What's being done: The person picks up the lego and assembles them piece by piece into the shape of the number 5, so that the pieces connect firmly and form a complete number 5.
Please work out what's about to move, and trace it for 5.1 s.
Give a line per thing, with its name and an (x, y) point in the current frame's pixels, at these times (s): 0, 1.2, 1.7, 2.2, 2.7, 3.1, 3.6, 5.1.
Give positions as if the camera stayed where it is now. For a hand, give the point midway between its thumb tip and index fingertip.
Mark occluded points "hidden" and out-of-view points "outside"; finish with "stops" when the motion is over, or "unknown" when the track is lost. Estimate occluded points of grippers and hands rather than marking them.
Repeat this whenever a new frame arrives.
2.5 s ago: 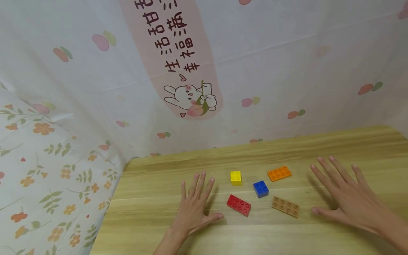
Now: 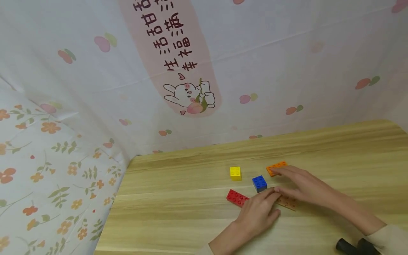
tan flat lego plate: (285, 202) (278, 208) (277, 209) (277, 209) (275, 208) (272, 209) (271, 208) (269, 207)
blue square lego brick: (259, 183) (265, 179) (279, 181) (283, 190) (282, 195) (280, 199) (280, 203) (277, 205)
left hand: (284, 203) (275, 209) (275, 209) (275, 210) (272, 210) (270, 210) (270, 210) (277, 207)
right hand: (275, 181) (270, 180) (284, 183) (288, 193) (285, 198) (285, 202) stops

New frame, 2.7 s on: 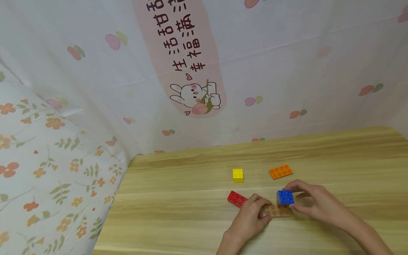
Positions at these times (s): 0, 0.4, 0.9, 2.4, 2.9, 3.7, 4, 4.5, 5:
blue square lego brick: (286, 198) (284, 201) (284, 205) stops
right hand: (288, 201) (288, 205) (287, 208) stops

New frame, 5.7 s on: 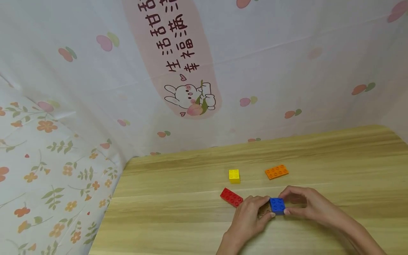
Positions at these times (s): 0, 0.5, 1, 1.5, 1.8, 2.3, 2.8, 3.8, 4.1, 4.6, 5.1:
red flat lego plate: (232, 198) (232, 198) (232, 198) (233, 199) (233, 199) (238, 197) (255, 198) (269, 202) stops
left hand: (276, 207) (276, 207) (275, 207) (240, 200) (234, 200) (241, 199) (257, 200) (270, 204) stops
right hand: (284, 208) (284, 207) (283, 206) (283, 206) (284, 206) (283, 203) (286, 194) (283, 204) stops

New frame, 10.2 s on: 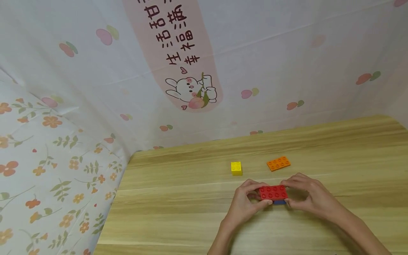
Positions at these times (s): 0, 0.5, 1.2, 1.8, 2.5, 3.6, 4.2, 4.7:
yellow square lego brick: (237, 168) (237, 168) (237, 168) (237, 168) (237, 168) (236, 168) (245, 170) (255, 176)
left hand: (273, 195) (273, 195) (274, 195) (274, 195) (271, 193) (240, 168) (249, 171) (259, 177)

